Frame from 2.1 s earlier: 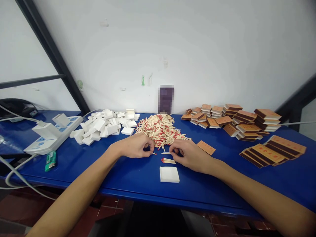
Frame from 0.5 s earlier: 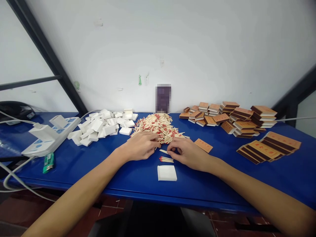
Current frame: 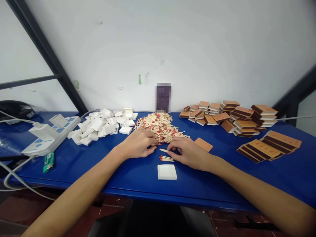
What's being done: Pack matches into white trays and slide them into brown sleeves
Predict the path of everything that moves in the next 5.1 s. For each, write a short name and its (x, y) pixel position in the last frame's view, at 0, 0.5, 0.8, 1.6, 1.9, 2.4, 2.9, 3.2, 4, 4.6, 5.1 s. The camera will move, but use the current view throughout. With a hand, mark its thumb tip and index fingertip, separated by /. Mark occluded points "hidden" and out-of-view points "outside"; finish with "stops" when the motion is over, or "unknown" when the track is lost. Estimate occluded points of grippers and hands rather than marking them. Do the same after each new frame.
left hand: (156, 146)/(155, 146) (148, 139)/(150, 142) (147, 139)/(150, 141) (151, 135)/(151, 125) (151, 131)/(155, 122) (158, 141)/(164, 139) (163, 144)/(170, 143) (162, 142)/(168, 139) (165, 146)/(171, 142) (161, 143)/(162, 144) (161, 145)/(161, 146)
right hand: (169, 152)/(169, 155) (172, 150)/(171, 153) (173, 150)/(171, 153) (173, 151)/(170, 154) (175, 150)/(169, 155) (173, 150)/(168, 154) (170, 150)/(166, 150) (170, 151)/(169, 152) (174, 143)/(170, 142) (172, 146)/(170, 148) (170, 151)/(167, 150)

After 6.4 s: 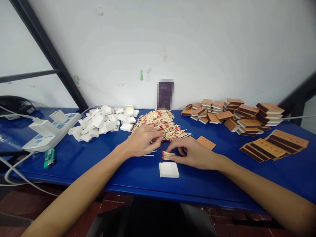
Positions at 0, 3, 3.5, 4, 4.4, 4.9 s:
bunch of red-tipped matches: (168, 155) (168, 171) stops
right hand: (169, 158)/(168, 156) (174, 174)/(170, 177) (174, 167)/(173, 170) (172, 168)/(173, 172) (171, 156)/(170, 160) (168, 153)/(169, 155)

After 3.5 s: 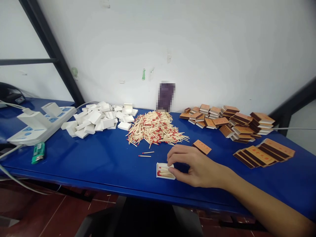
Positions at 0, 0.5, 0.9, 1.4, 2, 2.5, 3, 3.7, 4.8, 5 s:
right hand: (171, 169)/(170, 172) (168, 170)/(170, 174) (168, 158)/(167, 162) (165, 155)/(165, 156) (169, 153)/(166, 155) (171, 146)/(169, 150) (178, 143)/(181, 146) (177, 147)/(181, 151) (170, 153)/(168, 152) (170, 153)/(167, 154)

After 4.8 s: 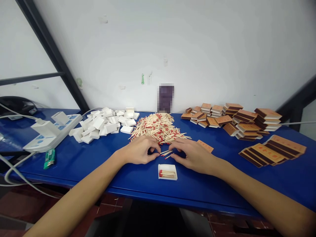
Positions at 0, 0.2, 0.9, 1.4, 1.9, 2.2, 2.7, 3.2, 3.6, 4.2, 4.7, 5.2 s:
bunch of red-tipped matches: (166, 153) (168, 155) (169, 156) (168, 155) (168, 157) (168, 157) (168, 157) (167, 156) (168, 156) (167, 160) stops
left hand: (157, 155)/(161, 156) (159, 153)/(163, 155) (147, 146)/(151, 148) (147, 148)/(149, 149) (162, 139)/(166, 133) (166, 146)/(167, 147) (148, 138)/(150, 139) (149, 144)/(151, 145) (150, 145)/(152, 145) (150, 145)/(151, 146) (149, 145)/(152, 143) (151, 145)/(153, 146)
right hand: (172, 154)/(170, 154) (172, 154)/(170, 155) (174, 148)/(173, 150) (170, 156)/(172, 157) (172, 148)/(170, 148) (170, 149)/(171, 152) (171, 152)/(172, 156) (168, 157)/(169, 156) (168, 156)/(171, 159) (168, 160)/(170, 162) (171, 152)/(170, 154) (172, 153)/(170, 155)

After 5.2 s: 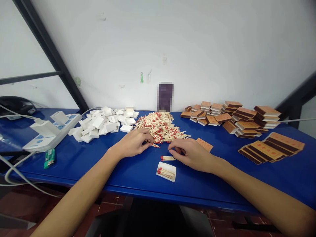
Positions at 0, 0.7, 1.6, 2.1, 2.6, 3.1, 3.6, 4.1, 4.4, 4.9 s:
few red-tipped matches: (154, 145) (162, 148) (162, 149) (162, 149) (163, 149) (164, 149) stops
left hand: (151, 144)/(153, 144) (162, 147)/(161, 148) (154, 146)/(155, 147) (155, 147)/(157, 149) (159, 147)/(160, 149) (161, 149)/(160, 150) (160, 149)/(160, 149) (161, 150)/(162, 150) stops

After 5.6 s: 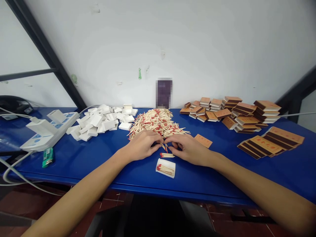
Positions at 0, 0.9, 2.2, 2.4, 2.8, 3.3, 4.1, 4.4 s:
bunch of red-tipped matches: (167, 155) (167, 155) (167, 155) (167, 155) (167, 155) (167, 157) (168, 148) (168, 149)
left hand: (161, 145)/(162, 145) (160, 146)/(160, 149) (157, 151)/(159, 152) (159, 150)/(160, 152) (163, 151)/(160, 149) (162, 151)/(160, 150) (165, 176)/(163, 159) (165, 176)/(162, 162)
right hand: (170, 148)/(164, 146) (169, 147)/(164, 147) (175, 149)/(177, 151) (173, 148)/(176, 151) (171, 150)/(173, 152) (168, 157)/(171, 153) (169, 152)/(171, 148) (169, 152)/(165, 148)

